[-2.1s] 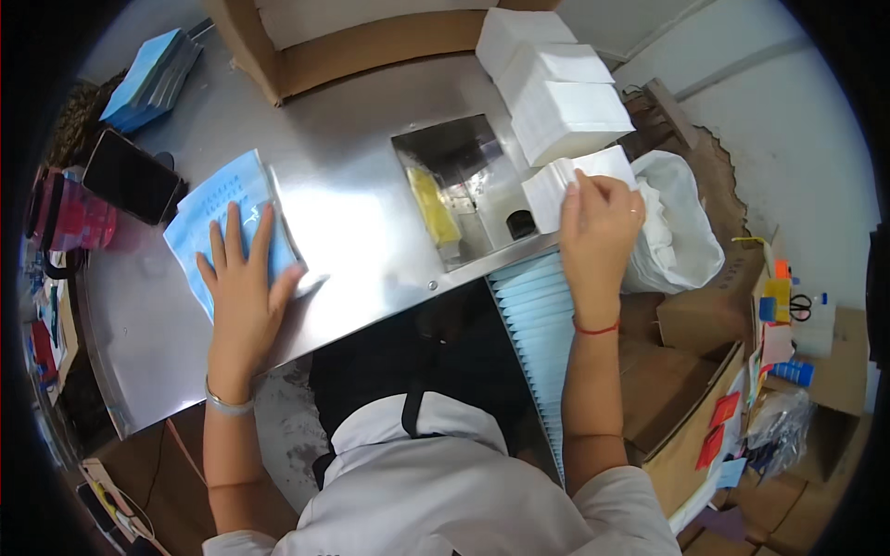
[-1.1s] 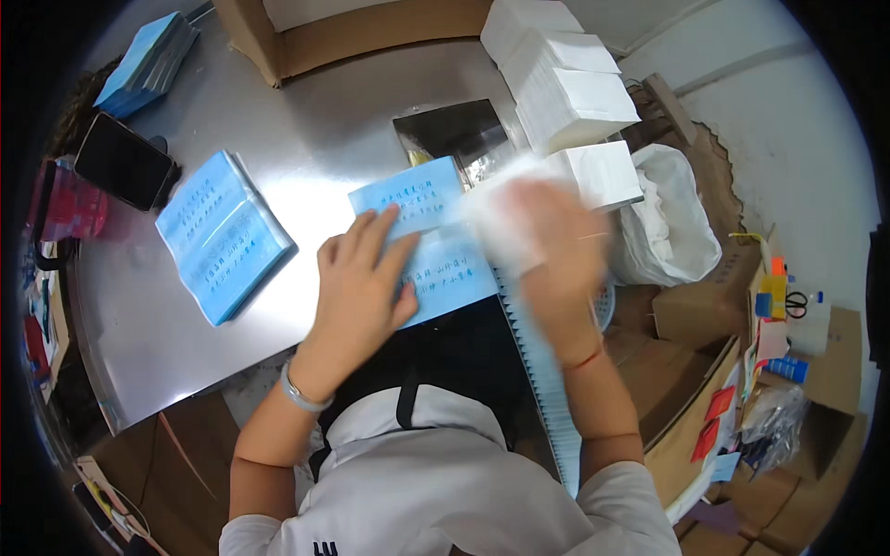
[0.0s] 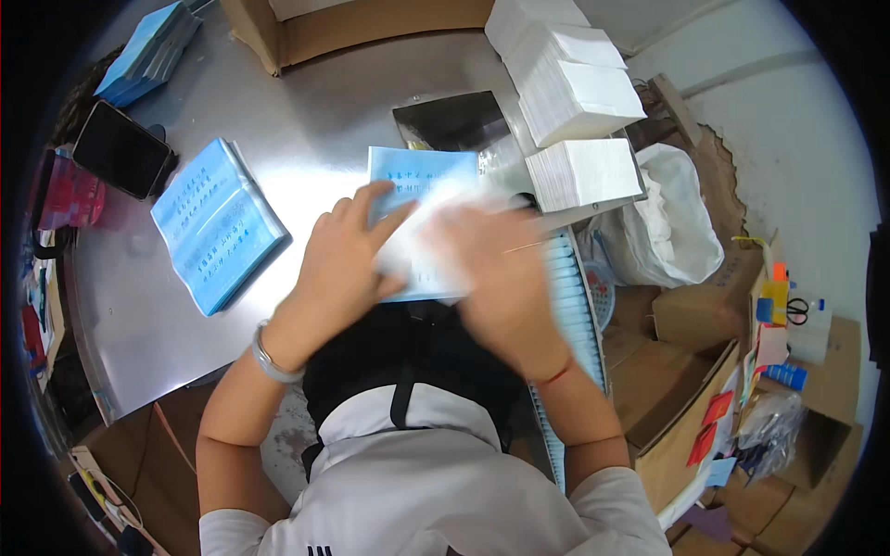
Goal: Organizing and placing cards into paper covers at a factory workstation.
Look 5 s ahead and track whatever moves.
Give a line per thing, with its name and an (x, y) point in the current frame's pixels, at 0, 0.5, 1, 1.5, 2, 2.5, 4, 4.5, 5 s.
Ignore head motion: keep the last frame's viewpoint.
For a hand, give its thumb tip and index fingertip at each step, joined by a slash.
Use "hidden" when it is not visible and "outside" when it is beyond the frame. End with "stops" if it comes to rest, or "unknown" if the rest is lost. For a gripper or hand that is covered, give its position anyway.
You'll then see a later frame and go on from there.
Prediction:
blue printed cover: (423, 222) (472, 174) (472, 174) hidden hidden hidden hidden hidden hidden
blue printed cover: (217, 227) (221, 211) (238, 206) (394, 239) (398, 225) (410, 224) hidden hidden hidden
blue printed cover: hidden hidden hidden (224, 218) (224, 218) (224, 218) (398, 215) (419, 229) (449, 168)
folded white tissues: hidden hidden (602, 168) (409, 255) (369, 179) hidden hidden hidden hidden
folded white tissues: hidden hidden hidden hidden (594, 172) (404, 256) hidden hidden hidden
left hand: (388, 259)/(404, 215) (261, 239)/(241, 204) (255, 235)/(231, 225) (380, 270)/(375, 227) (408, 263)/(408, 209) (376, 253)/(398, 198) (390, 265)/(380, 218) (394, 274)/(402, 228) (370, 274)/(367, 216)
right hand: (490, 234)/(477, 206) (531, 159)/(535, 145) (573, 182)/(578, 162) (413, 285)/(400, 255) (559, 188)/(568, 168) (415, 280)/(398, 252) (541, 187)/(549, 166) (552, 209)/(545, 177) (473, 169)/(482, 170)

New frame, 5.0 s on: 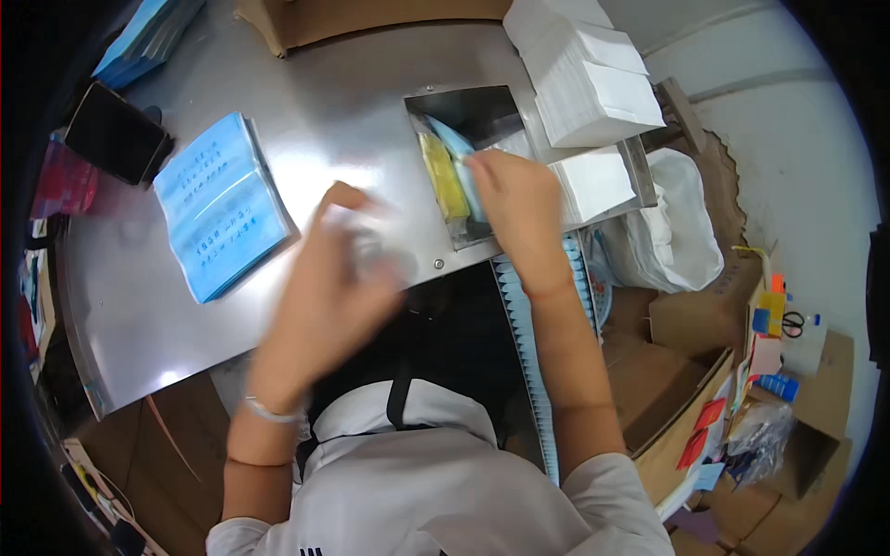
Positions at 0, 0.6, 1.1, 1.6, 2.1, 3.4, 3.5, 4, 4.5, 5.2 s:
blue printed cover: (459, 164) (508, 193) hidden hidden hidden hidden hidden hidden hidden hidden
blue printed cover: (221, 207) (440, 239) (416, 221) (428, 227) (425, 227) (512, 193) hidden hidden hidden hidden
blue printed cover: hidden (222, 212) (222, 212) (222, 212) (222, 212) (426, 229) (407, 222) (408, 195) (412, 221) (493, 173)
folded white tissues: hidden (587, 180) (391, 181) (444, 267) (443, 264) hidden hidden hidden hidden hidden
folded white tissues: hidden hidden hidden hidden hidden (584, 184) (427, 258) (365, 161) hidden hidden
folded white tissues: hidden hidden hidden hidden hidden hidden hidden (581, 177) (402, 276) hidden
folded white tissues: hidden hidden hidden hidden hidden hidden hidden hidden (576, 189) (549, 200)
left hand: (375, 272)/(375, 211) (428, 271)/(420, 238) (407, 269)/(408, 232) (414, 270)/(409, 234) (394, 245)/(383, 201) (414, 272)/(404, 230) (393, 271)/(391, 221) (415, 244)/(403, 192) (375, 255)/(398, 202) (284, 263)/(258, 198)
right hand: (483, 166)/(493, 167) (579, 203)/(581, 172) (517, 207)/(518, 176) (575, 192)/(580, 172) (579, 195)/(583, 176) (567, 209)/(561, 179) (472, 262)/(448, 236) (554, 188)/(564, 168) (430, 272)/(412, 247) (563, 173)/(587, 163)

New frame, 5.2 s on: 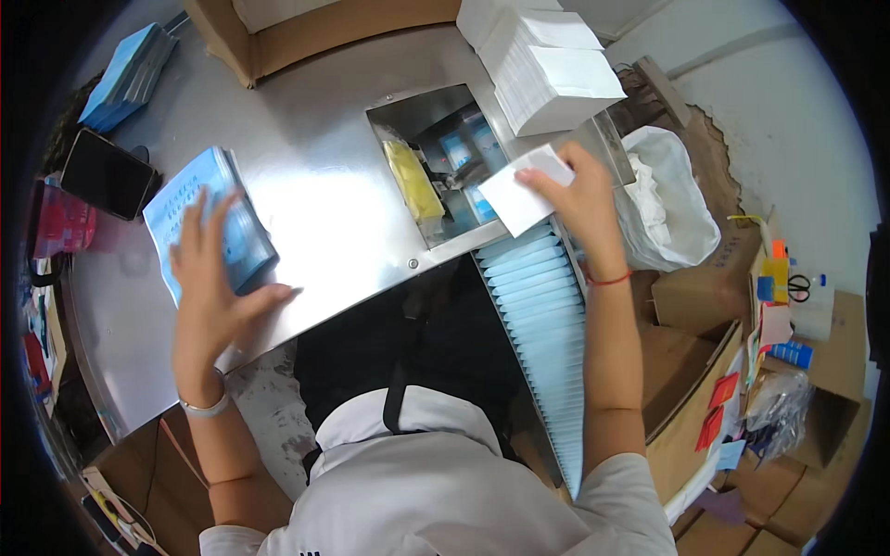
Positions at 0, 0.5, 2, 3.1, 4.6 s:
blue printed cover: (207, 228) (207, 224) (385, 215) (480, 163) hidden
blue printed cover: hidden hidden (211, 234) (210, 227) (377, 222)
folded white tissues: (526, 189) (585, 67) hidden hidden hidden
stack of white tissues: (560, 92) (560, 92) (559, 146) (543, 147) (543, 147)
left hand: (274, 276)/(244, 216) (225, 258)/(198, 219) (404, 259)/(390, 205) (300, 263)/(263, 198) (404, 255)/(395, 207)
right hand: (539, 162)/(564, 150) (574, 54)/(600, 57) (573, 153)/(574, 139) (549, 149)/(555, 136) (556, 156)/(560, 137)

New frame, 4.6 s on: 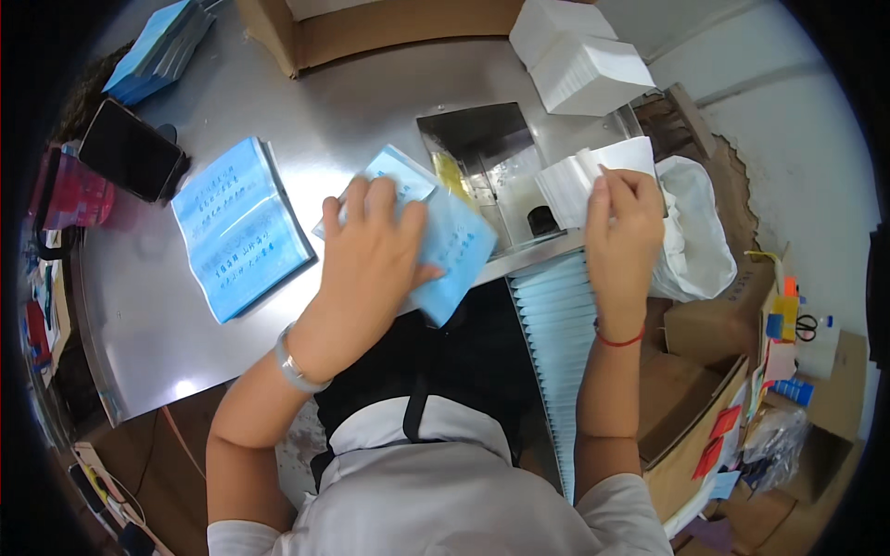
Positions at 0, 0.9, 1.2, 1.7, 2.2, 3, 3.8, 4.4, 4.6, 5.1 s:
blue printed cover: (413, 236) (487, 188) (487, 188) hidden hidden hidden hidden hidden hidden hidden
blue printed cover: (241, 228) (241, 228) (294, 226) (417, 238) (424, 237) (434, 235) (461, 164) (515, 200) hidden hidden
blue printed cover: hidden hidden hidden (240, 225) (240, 225) (240, 225) (240, 225) (438, 252) (427, 243) (412, 233)
folded white tissues: hidden hidden (609, 167) (428, 233) (437, 246) (452, 267) hidden hidden hidden hidden
folded white tissues: hidden hidden hidden hidden hidden hidden hidden (603, 178) (405, 315) hidden
left hand: (434, 271)/(430, 222) (302, 250)/(275, 218) (316, 240)/(290, 233) (393, 283)/(388, 238) (449, 267)/(426, 218) (409, 263)/(394, 208) (474, 341)/(494, 276) (435, 285)/(423, 263) (388, 285)/(381, 254) (446, 260)/(428, 219)
right hand: (593, 187)/(598, 168) (544, 177)/(548, 164) (587, 184)/(591, 166) (433, 256)/(412, 229) (582, 188)/(590, 166) (607, 203)/(608, 185) (463, 208)/(458, 194) (602, 207)/(596, 176) (430, 314)/(407, 295) (574, 199)/(581, 177)

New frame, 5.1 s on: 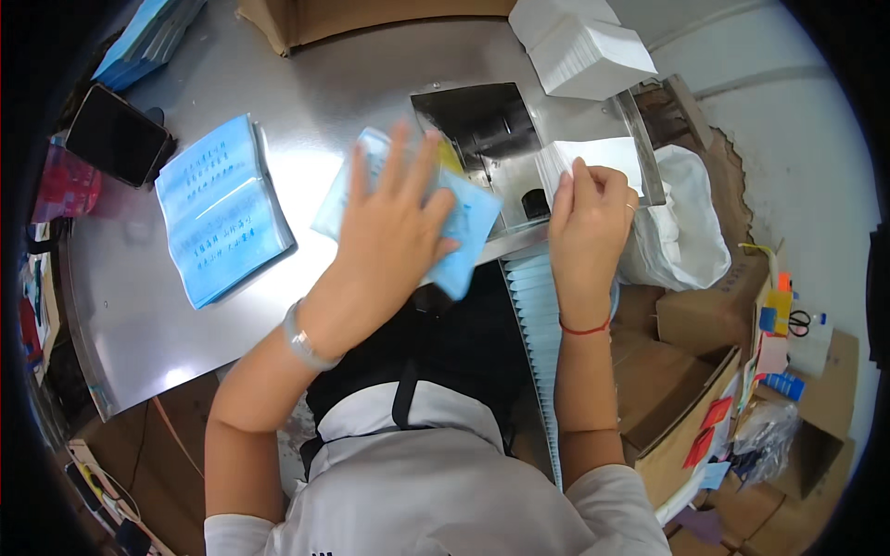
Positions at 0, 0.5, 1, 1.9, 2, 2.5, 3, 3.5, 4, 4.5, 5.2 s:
blue printed cover: (407, 213) (439, 221) (444, 169) (525, 198) hidden hidden hidden hidden hidden hidden hidden
blue printed cover: (224, 208) (224, 208) (224, 208) (432, 231) (424, 216) (417, 211) (409, 160) (403, 131) (480, 181) hidden hidden
blue printed cover: hidden hidden hidden (231, 204) (231, 204) (231, 204) (231, 204) (231, 204) (231, 204) (331, 215) (401, 219)
folded white tissues: (602, 164) (414, 263) hidden hidden hidden hidden hidden hidden hidden hidden hidden
folded white tissues: hidden hidden hidden (584, 196) (409, 283) (396, 169) hidden hidden hidden hidden hidden
folded white tissues: hidden hidden hidden hidden hidden (608, 171) (513, 118) hidden hidden hidden hidden
folded white tissues: hidden hidden hidden hidden hidden hidden hidden hidden (601, 178) (559, 165) (422, 225)
left hand: (441, 241)/(424, 198) (382, 249)/(404, 201) (447, 274)/(494, 226) (411, 280)/(419, 231) (383, 272)/(385, 219) (398, 258)/(413, 200) (376, 209)/(373, 159) (403, 235)/(410, 183) (270, 255)/(243, 192) (306, 216)/(290, 207) (374, 265)/(374, 228)
right hand: (574, 183)/(582, 162) (447, 297)/(424, 266) (446, 192)/(445, 177) (554, 225)/(552, 179) (432, 292)/(408, 263) (570, 183)/(583, 171) (546, 127)/(553, 131) (357, 187)/(366, 182) (547, 181)/(559, 168) (556, 172)/(561, 166) (423, 249)/(406, 224)

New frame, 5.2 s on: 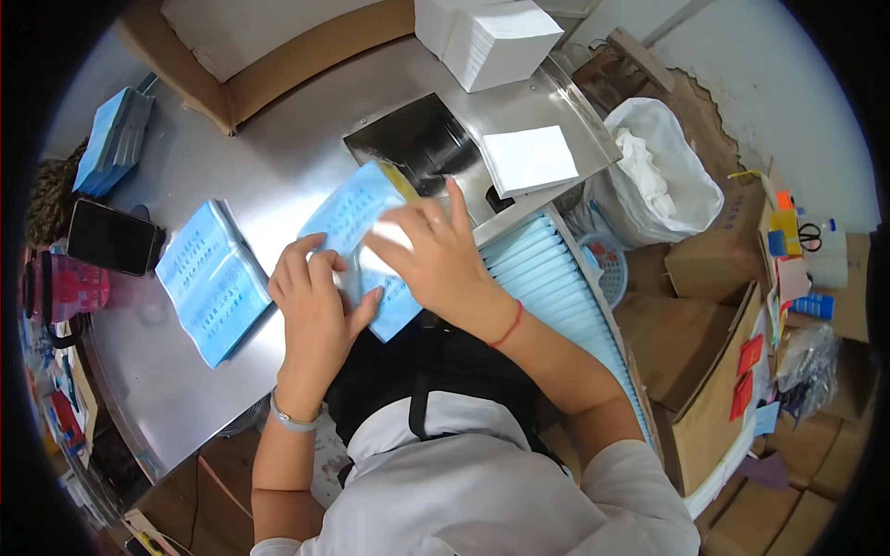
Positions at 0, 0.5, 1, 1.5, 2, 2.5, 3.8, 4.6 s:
blue printed cover: (367, 250) (369, 248) (392, 244) (464, 173) hidden hidden hidden hidden
blue printed cover: (213, 284) (213, 284) (213, 284) (214, 272) (390, 257) (380, 236) (460, 170) hidden
blue printed cover: hidden hidden hidden hidden (215, 279) (215, 279) (215, 279) (387, 239)
folded white tissues: hidden (532, 152) (395, 264) hidden hidden hidden hidden hidden
folded white tissues: hidden hidden hidden (537, 154) (472, 205) (348, 201) hidden hidden
left hand: (358, 297)/(346, 264) (385, 269)/(358, 222) (368, 282)/(379, 227) (216, 289)/(196, 282) (385, 297)/(374, 252) (385, 269)/(366, 242) (230, 286)/(206, 254) (396, 276)/(386, 259)
right hand: (393, 271)/(371, 253) (508, 176)/(510, 155) (406, 277)/(387, 250) (503, 162)/(511, 148) (473, 238)/(449, 217) (511, 176)/(509, 154) (531, 112)/(547, 87) (564, 134)/(557, 109)

